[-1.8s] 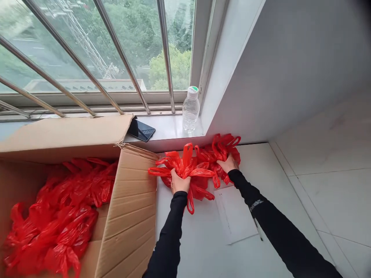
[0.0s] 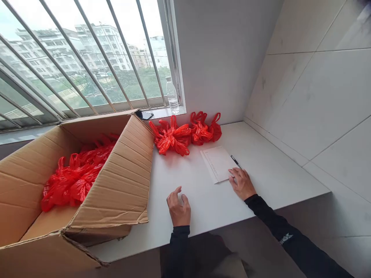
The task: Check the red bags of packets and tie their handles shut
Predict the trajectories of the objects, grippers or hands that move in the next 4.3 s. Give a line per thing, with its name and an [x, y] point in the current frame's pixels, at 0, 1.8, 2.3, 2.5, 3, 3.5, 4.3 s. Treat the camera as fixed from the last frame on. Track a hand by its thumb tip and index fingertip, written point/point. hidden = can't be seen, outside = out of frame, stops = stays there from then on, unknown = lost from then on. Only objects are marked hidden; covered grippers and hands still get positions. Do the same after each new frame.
red plastic bag of packets: hidden [186, 187] [185, 183] [187, 183] [183, 177] [183, 174] [182, 166]
left hand: [182, 196]/[182, 188] [187, 193]/[186, 187] [170, 190]/[170, 183] [182, 194]/[182, 185] [176, 180]/[176, 178] [174, 176]/[172, 172] [169, 174]/[170, 175]

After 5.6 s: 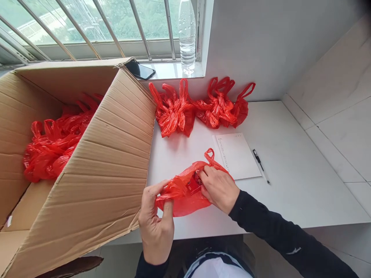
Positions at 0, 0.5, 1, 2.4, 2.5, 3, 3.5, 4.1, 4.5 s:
red plastic bag of packets: [187, 193] [194, 196] [183, 193] [186, 201] [186, 201] [185, 200] [190, 200] [185, 199] [193, 199]
left hand: [170, 195]/[170, 184] [187, 191]/[174, 200] [168, 185]/[162, 187] [171, 194]/[166, 184] [173, 189]/[169, 184] [168, 187]/[171, 192] unknown
right hand: [206, 183]/[202, 179] [212, 191]/[207, 192] [195, 181]/[193, 184] [203, 191]/[207, 198] [197, 190]/[203, 195] [196, 191]/[206, 200] [203, 194]/[210, 198] [214, 194]/[210, 200] [220, 196]/[218, 201]

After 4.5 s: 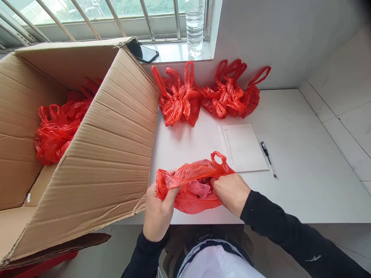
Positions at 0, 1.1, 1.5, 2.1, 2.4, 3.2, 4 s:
red plastic bag of packets: [194, 188] [195, 191] [187, 214] [174, 225] [181, 209] [186, 194] [192, 188]
left hand: [178, 180]/[178, 169] [189, 202]/[190, 199] [183, 189]/[175, 179] [194, 187]/[198, 225] [183, 169]/[201, 180] [189, 175]/[200, 178] [185, 176]/[191, 171]

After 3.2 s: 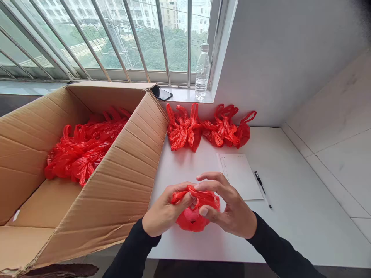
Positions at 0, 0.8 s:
left hand: [199, 194]/[206, 198] [192, 197]/[198, 192]
right hand: [200, 209]/[196, 190] [203, 195]/[197, 189]

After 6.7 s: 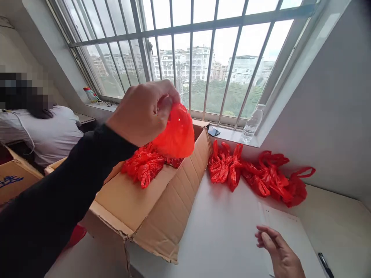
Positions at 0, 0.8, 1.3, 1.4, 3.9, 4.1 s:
red plastic bag of packets: [176, 133] [262, 271] [248, 261] [247, 263] hidden hidden
left hand: [166, 103]/[176, 107] [243, 232]/[251, 241] [230, 225]/[237, 230] [229, 224]/[237, 228] [178, 165]/[177, 161] [186, 144]/[185, 140]
right hand: [259, 232]/[254, 230] [267, 248]/[257, 250] [246, 254]/[243, 257] [246, 258]/[246, 260] unknown

